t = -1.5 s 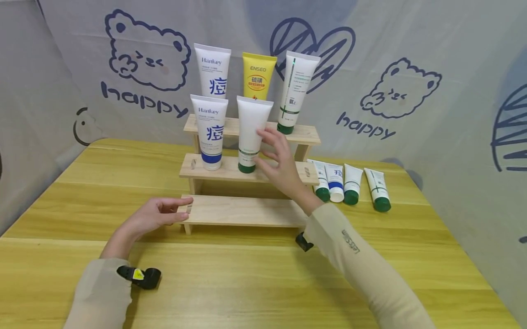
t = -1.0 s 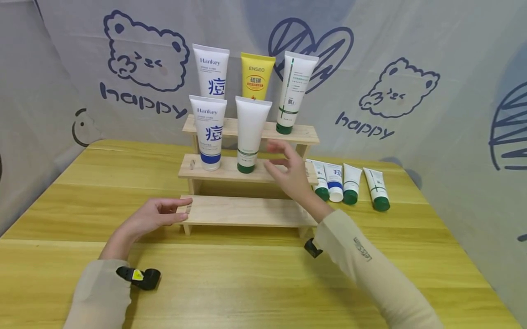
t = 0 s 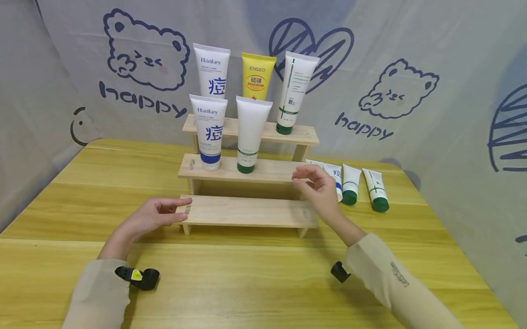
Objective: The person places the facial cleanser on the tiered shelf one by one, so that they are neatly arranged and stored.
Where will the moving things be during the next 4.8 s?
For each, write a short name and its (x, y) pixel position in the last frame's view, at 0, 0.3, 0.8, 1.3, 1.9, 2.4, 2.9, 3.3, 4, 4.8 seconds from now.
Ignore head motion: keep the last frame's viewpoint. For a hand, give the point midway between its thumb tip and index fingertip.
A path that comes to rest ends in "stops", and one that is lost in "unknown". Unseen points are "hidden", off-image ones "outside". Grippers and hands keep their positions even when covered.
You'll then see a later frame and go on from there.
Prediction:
right hand: (293, 175) (307, 181) (322, 190) (338, 188) (359, 182) (369, 182) (372, 188) (370, 190) (370, 192) (362, 193)

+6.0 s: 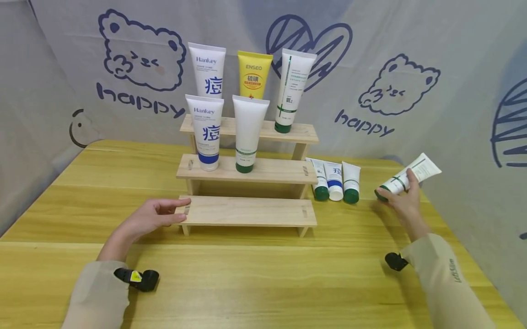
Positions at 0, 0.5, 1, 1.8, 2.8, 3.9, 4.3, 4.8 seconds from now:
white tube with green cross and green cap: (407, 179) (404, 171) (388, 163) (367, 154) (337, 143) (305, 134) (297, 134) (290, 137)
right hand: (384, 177) (387, 170) (374, 166) (355, 157) (326, 151) (292, 145) (284, 146) (279, 152)

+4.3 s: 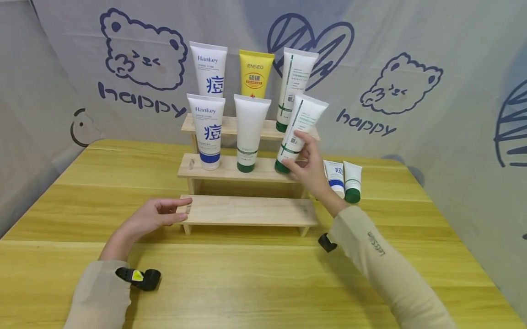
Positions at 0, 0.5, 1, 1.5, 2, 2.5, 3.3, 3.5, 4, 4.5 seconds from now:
right hand: (286, 146) (281, 151) (284, 156) (294, 164) (304, 173) (317, 182) (332, 188) (335, 186) (347, 183) (347, 180)

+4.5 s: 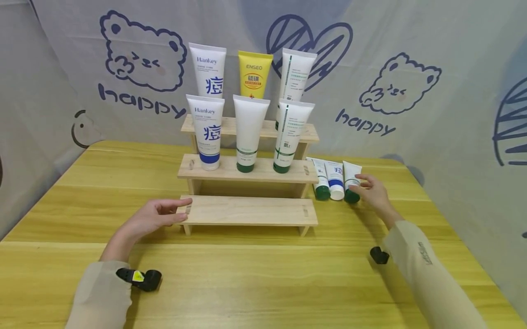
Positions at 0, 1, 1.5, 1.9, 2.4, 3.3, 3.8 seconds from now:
plain white tube with green band and green cap: (352, 181) (351, 180) (355, 181) (361, 178) (372, 172) (374, 172) (359, 170)
right hand: (346, 180) (344, 181) (349, 181) (353, 181) (360, 174) (359, 172) (350, 172)

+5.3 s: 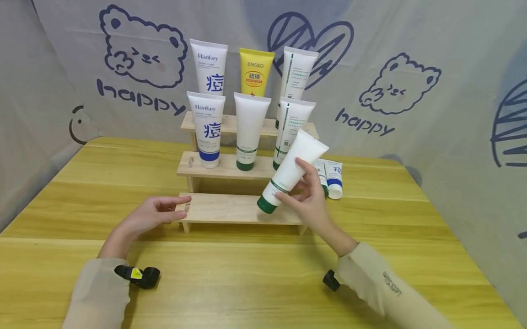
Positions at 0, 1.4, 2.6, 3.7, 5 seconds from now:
plain white tube with green band and green cap: (291, 172) (226, 170) (198, 178) stops
right hand: (285, 175) (220, 175) (202, 192) (236, 195) (298, 200)

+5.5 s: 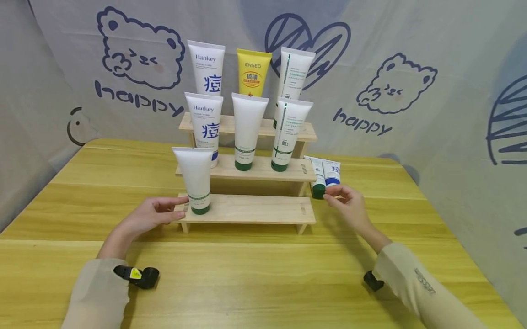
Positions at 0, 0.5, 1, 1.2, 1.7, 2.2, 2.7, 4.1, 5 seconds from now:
white and blue Hankey cleanser tube: (332, 175) (332, 175) (332, 175) (333, 179) (333, 179) (333, 178) (333, 179) (350, 170) (350, 168)
right hand: (321, 193) (331, 186) (331, 178) (329, 177) (325, 177) (325, 178) (330, 180) (338, 173) (336, 170)

